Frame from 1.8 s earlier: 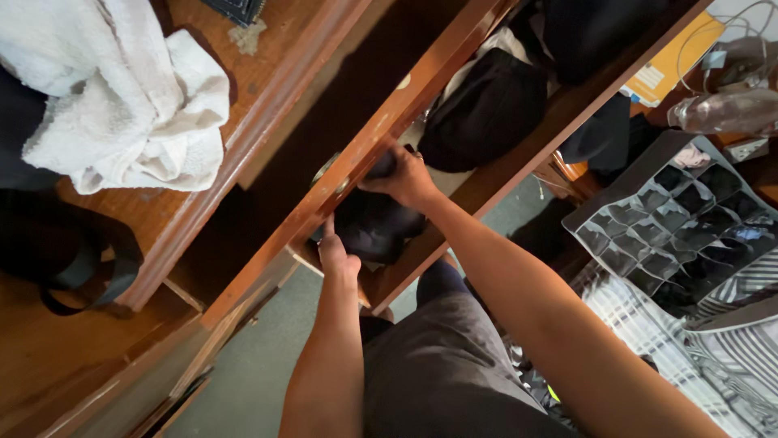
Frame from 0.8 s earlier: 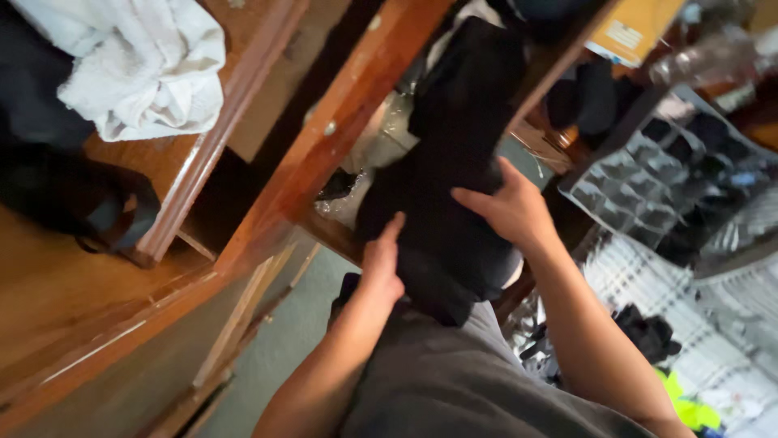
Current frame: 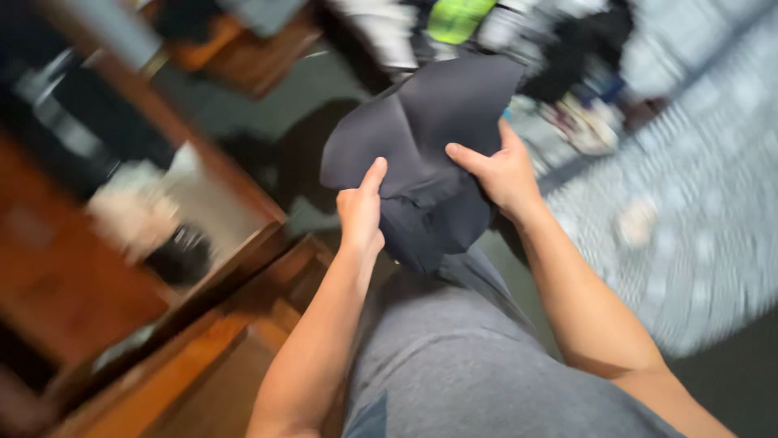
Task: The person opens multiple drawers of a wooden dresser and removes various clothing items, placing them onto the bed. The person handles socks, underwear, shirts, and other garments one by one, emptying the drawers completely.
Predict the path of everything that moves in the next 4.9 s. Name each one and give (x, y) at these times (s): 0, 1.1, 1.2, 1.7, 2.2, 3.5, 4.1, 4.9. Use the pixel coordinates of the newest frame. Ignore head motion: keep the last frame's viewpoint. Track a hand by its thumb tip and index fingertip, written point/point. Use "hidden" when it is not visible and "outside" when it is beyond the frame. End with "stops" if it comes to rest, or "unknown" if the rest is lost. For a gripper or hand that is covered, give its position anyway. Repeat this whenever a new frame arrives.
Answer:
dark navy padded garment: (419, 158) (689, 273) (689, 274) (698, 267) stops
beige underwear and plastic packet bundle: (143, 219) (143, 219) (143, 219) (143, 219) (143, 219) (199, 227) (99, 160) (561, 152)
left hand: (381, 160)/(383, 162) (693, 259)/(654, 226) (691, 258)/(656, 224) (591, 253)/(552, 233) (303, 229)/(288, 225) (195, 243)/(224, 259) (194, 195)/(198, 237) (502, 182)/(436, 156)
right hand: (451, 148)/(466, 112) (718, 293)/(713, 299) (719, 294)/(714, 304) (659, 248)/(671, 234) (389, 164)/(383, 148) (171, 204)/(176, 210) (161, 143)/(158, 147) (541, 168)/(521, 155)

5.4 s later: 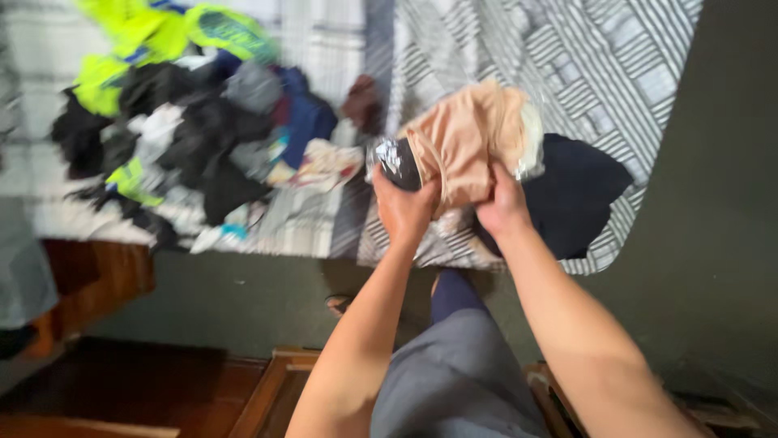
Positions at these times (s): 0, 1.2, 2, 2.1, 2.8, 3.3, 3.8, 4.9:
beige underwear and plastic packet bundle: (462, 146) (507, 79) stops
left hand: (436, 178)/(374, 161) (245, 374)/(224, 386) outside outside outside outside outside outside
right hand: (494, 157)/(480, 148) (208, 296)/(211, 282) outside outside outside/(4, 422) outside/(10, 415) outside outside

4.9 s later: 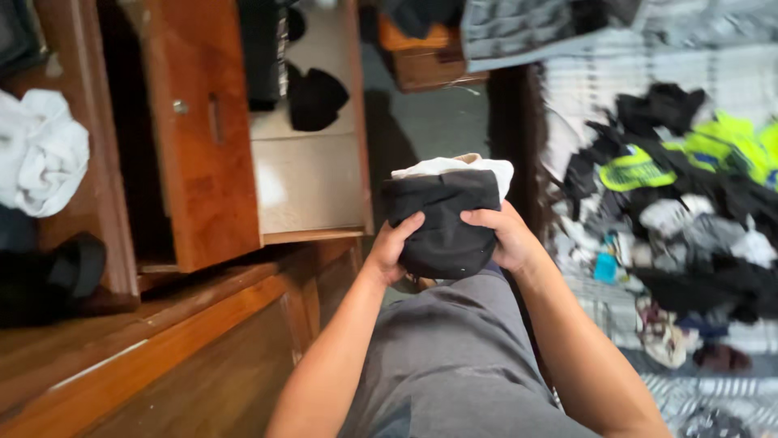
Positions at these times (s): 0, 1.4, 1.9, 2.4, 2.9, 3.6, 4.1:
folded black and white underwear stack: (446, 219) outside outside hidden hidden hidden hidden
small black bra pads: (316, 99) (316, 99) (316, 99) (316, 99) (314, 99) (324, 139) (385, 146)
left hand: (421, 216)/(428, 203) (754, 362)/(758, 327) (662, 321)/(659, 309) (345, 207)/(339, 199) (315, 161)/(304, 165) (318, 143)/(327, 149) (370, 164)/(368, 147)
right hand: (467, 215)/(453, 191) outside outside (482, 176)/(486, 159) (322, 99)/(331, 64) (326, 145)/(329, 137) (389, 156)/(392, 137)

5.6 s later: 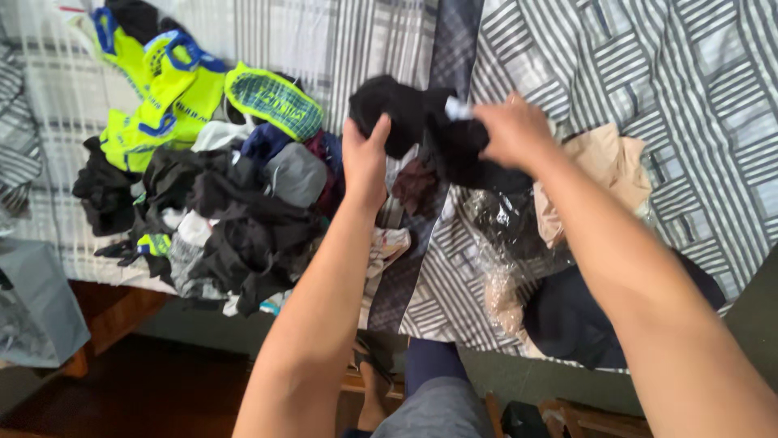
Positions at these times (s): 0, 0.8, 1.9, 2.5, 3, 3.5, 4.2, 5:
folded black and white underwear stack: (477, 148) (481, 127) stops
small black bra pads: (387, 112) (437, 119) hidden hidden hidden hidden hidden hidden
left hand: (387, 116)/(378, 104) (358, 233)/(352, 213) outside outside outside outside outside outside
right hand: (483, 157)/(479, 120) (480, 141)/(512, 55) outside outside outside outside outside outside

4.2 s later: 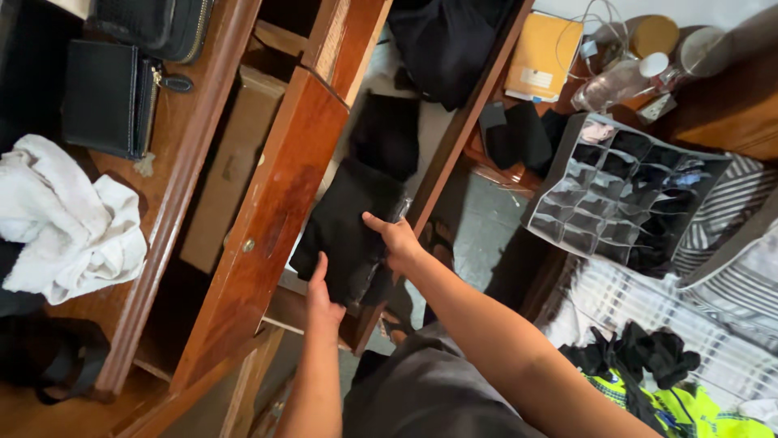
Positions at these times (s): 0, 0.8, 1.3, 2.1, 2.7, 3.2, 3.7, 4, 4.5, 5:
folded black garments with plastic wrap: (353, 225) (345, 240) (419, 408) outside outside outside outside hidden hidden hidden
left hand: (322, 253)/(342, 247) (311, 274)/(332, 262) (347, 338)/(374, 329) outside outside outside outside outside (375, 380)/(355, 344) (399, 186)/(383, 184)
right hand: (364, 213)/(363, 212) (373, 185)/(370, 193) (482, 324)/(471, 314) outside outside outside outside outside outside/(510, 426) (508, 220)/(499, 205)

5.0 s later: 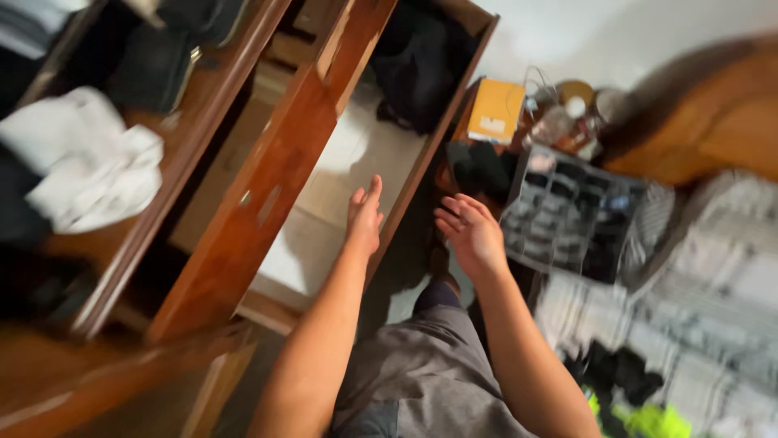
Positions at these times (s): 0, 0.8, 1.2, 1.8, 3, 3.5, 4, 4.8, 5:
pile of dark and pale green clothes: (423, 71) (423, 51) (419, 53) (402, 81) (404, 88) (389, 129) (382, 206) outside outside
left hand: (376, 183)/(362, 193) (413, 94)/(405, 113) (406, 100)/(405, 108) (375, 131)/(361, 140) (361, 111)/(347, 121) (363, 154)/(353, 158) (343, 240)/(343, 228) outside outside
right hand: (466, 204)/(458, 195) (430, 45)/(437, 27) (421, 47)/(424, 36) (399, 33)/(419, 43) (391, 47)/(412, 43) (370, 96)/(382, 83) (389, 178)/(401, 159) outside outside

